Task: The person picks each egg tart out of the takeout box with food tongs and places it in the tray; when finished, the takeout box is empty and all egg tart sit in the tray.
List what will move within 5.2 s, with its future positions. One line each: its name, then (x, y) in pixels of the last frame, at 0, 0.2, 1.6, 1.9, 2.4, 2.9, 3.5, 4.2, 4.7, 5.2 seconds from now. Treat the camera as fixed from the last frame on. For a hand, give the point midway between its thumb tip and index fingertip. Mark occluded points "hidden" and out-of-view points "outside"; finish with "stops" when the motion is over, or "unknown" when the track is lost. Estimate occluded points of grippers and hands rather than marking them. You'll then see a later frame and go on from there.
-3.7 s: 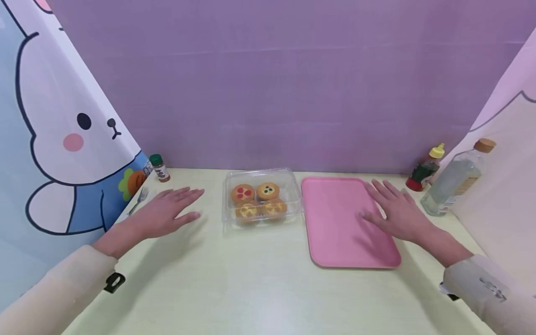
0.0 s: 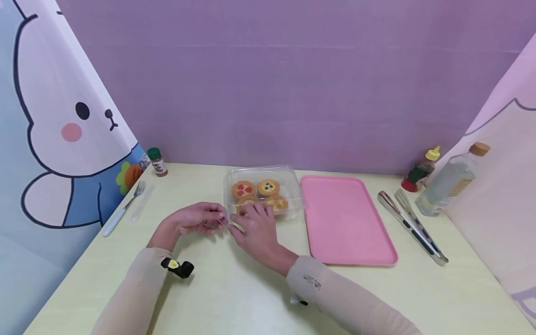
right hand: (226, 222) (226, 220) (226, 218) (226, 218) (226, 218) (228, 217) (229, 215) (230, 214) (230, 214) (229, 192)

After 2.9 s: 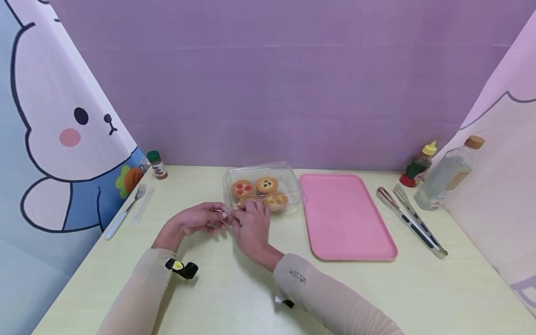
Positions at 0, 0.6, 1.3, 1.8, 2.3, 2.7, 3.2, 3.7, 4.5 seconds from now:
clear plastic hinged takeout box: (262, 190) (263, 189) (263, 189) (262, 189) (268, 189) (269, 189) (270, 186) (270, 182) (268, 179)
right hand: (228, 217) (229, 214) (230, 214) (230, 213) (228, 192) (229, 183) (232, 166) (232, 142) (230, 138)

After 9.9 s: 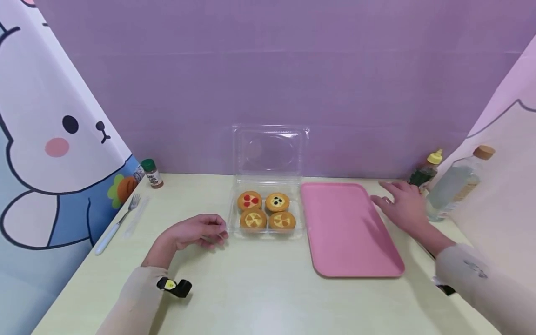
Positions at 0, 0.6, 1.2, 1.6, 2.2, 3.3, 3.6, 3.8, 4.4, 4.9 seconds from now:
metal food tongs: (419, 233) (419, 233) (418, 230) (419, 230) (419, 230) (421, 214) (413, 206) (404, 203) (359, 201) (334, 200)
right hand: (376, 190) (407, 220) (417, 228) (418, 233) (421, 237) (419, 223) (409, 211) (398, 206) (356, 204) (328, 202)

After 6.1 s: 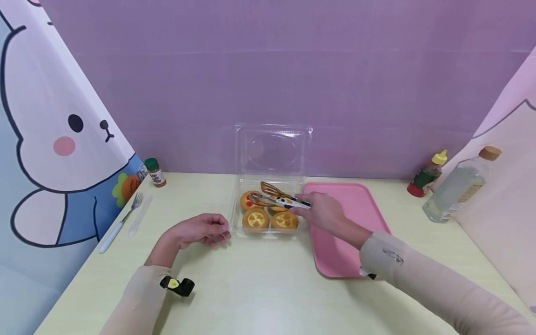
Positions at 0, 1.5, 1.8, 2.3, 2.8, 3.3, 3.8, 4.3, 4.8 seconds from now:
metal food tongs: (295, 202) (289, 201) (289, 200) (290, 200) (290, 200) (290, 199) (294, 196) (310, 190) (333, 185)
egg tart with red topping: (252, 200) (252, 200) (252, 200) (252, 199) (252, 199) (252, 198) (253, 194) (268, 186) (289, 175)
right hand: (291, 204) (285, 203) (285, 203) (285, 204) (285, 204) (286, 203) (291, 200) (306, 195) (333, 189)

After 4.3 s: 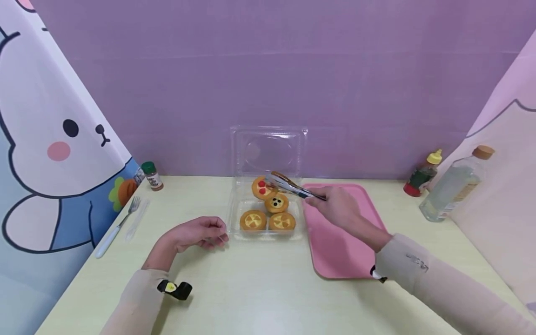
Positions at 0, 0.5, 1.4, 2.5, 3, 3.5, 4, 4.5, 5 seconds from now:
metal food tongs: (307, 192) (329, 186) (366, 193) (353, 201) (355, 201) (355, 201) (356, 200) (359, 197) (362, 192)
egg tart with red topping: (265, 188) (286, 177) (328, 182) (318, 194) stops
right hand: (303, 196) (330, 191) (370, 200) (357, 206) (359, 207) (359, 205) (361, 205) (362, 202) (361, 196)

